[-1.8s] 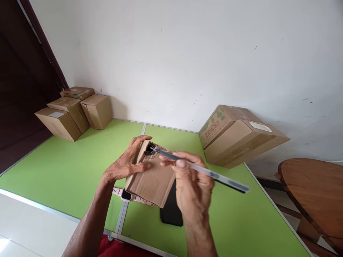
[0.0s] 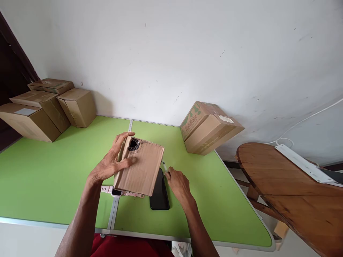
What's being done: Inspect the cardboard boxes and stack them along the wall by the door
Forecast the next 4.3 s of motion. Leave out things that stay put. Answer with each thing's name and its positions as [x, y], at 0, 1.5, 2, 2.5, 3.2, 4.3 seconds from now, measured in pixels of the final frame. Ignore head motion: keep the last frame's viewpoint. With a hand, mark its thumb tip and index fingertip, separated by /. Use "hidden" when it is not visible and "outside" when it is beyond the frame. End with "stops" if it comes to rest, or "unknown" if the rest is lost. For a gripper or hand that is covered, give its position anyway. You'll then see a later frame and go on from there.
clear and black pen: [166, 168] hidden [180, 196] [180, 196] hidden hidden
black smartphone: [160, 191] hidden [126, 164] [132, 166] [160, 185] [157, 192]
cardboard box with torn corner: [139, 168] [137, 173] hidden hidden [135, 166] [142, 147]

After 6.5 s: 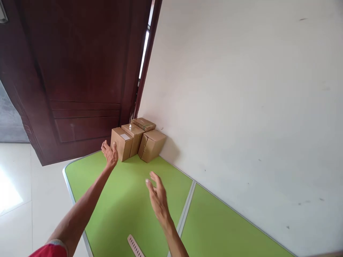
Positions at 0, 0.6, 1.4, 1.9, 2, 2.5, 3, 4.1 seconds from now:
cardboard box with round hole and white label: [122, 143] [123, 151] outside outside outside outside outside outside
left hand: [119, 143]/[113, 139] [107, 144]/[115, 152] [179, 237]/[179, 196] outside/[175, 209] outside/[178, 210] [186, 226]/[183, 199] [191, 223]/[198, 211] outside/[176, 226]
right hand: [149, 178]/[151, 172] [128, 155]/[131, 153] outside outside outside outside outside outside

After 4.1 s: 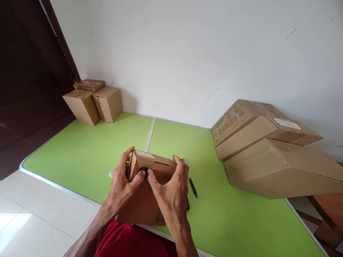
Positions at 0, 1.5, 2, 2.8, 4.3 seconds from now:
clear and black pen: [191, 183] [191, 183] [191, 183] [223, 187] [199, 186]
cardboard box with round hole and white label: [150, 187] [156, 201] [152, 200] [159, 207] [159, 205]
left hand: [143, 169]/[134, 148] [147, 182]/[138, 160] [145, 175]/[139, 163] [147, 191]/[137, 160] [150, 193]/[145, 164]
right hand: [152, 168]/[172, 155] [153, 181]/[184, 171] [150, 181]/[180, 169] [195, 177]/[194, 180] [177, 177]/[173, 179]

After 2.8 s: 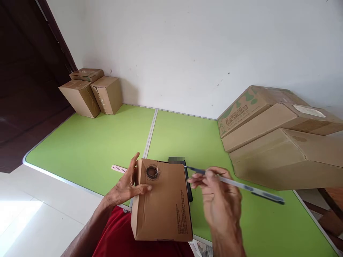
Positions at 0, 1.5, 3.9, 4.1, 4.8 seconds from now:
clear and black pen: [235, 183] [208, 182] [200, 170] stops
black smartphone: [183, 174] [183, 174] [152, 184] [155, 185] [182, 175]
cardboard box with round hole and white label: [162, 200] [162, 198] hidden [176, 173] [133, 164]
left hand: [150, 185]/[140, 153] [153, 187]/[148, 157] unknown
right hand: [201, 171]/[200, 173] [182, 171]/[178, 173] [167, 176]/[138, 180] [168, 176]/[142, 178] [192, 168]/[174, 167]

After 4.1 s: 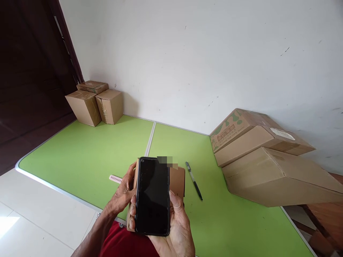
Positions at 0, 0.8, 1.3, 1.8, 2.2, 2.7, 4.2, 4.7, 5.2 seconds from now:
black smartphone: [153, 196] [179, 188] [169, 185] [160, 183] stops
cardboard box with round hole and white label: [175, 184] [133, 174] [125, 170] [139, 182] [150, 192] [333, 199] hidden hidden hidden
left hand: [146, 188]/[143, 160] [121, 168]/[118, 152] [114, 166]/[111, 153] [128, 174]/[124, 155] unknown
right hand: [167, 187]/[143, 188] [189, 180]/[172, 178] [172, 179]/[173, 188] [176, 186]/[175, 187] [171, 175]/[163, 168] [307, 246]/[316, 209] unknown

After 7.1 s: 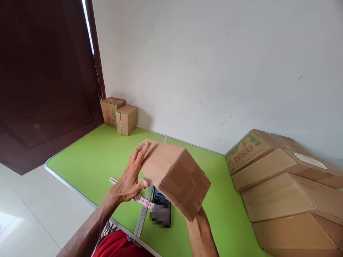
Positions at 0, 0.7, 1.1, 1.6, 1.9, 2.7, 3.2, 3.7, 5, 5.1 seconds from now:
clear and black pen: [176, 181] [176, 181] [176, 181] [176, 181] [176, 181] [176, 181] [176, 181] [176, 181] [213, 219] [212, 220]
taped cardboard box with corner hole: [174, 177] [153, 177] [163, 175] [163, 200] [162, 220] [153, 234] [149, 229] [149, 231] [152, 236] [152, 235]
left hand: [147, 180]/[148, 143] [129, 142]/[141, 147] [132, 156]/[149, 143] [138, 204]/[147, 163] [140, 211]/[161, 176] [151, 205]/[161, 176] [158, 204]/[166, 181] [162, 195]/[167, 184] [153, 209]/[163, 182] [153, 209]/[163, 182]

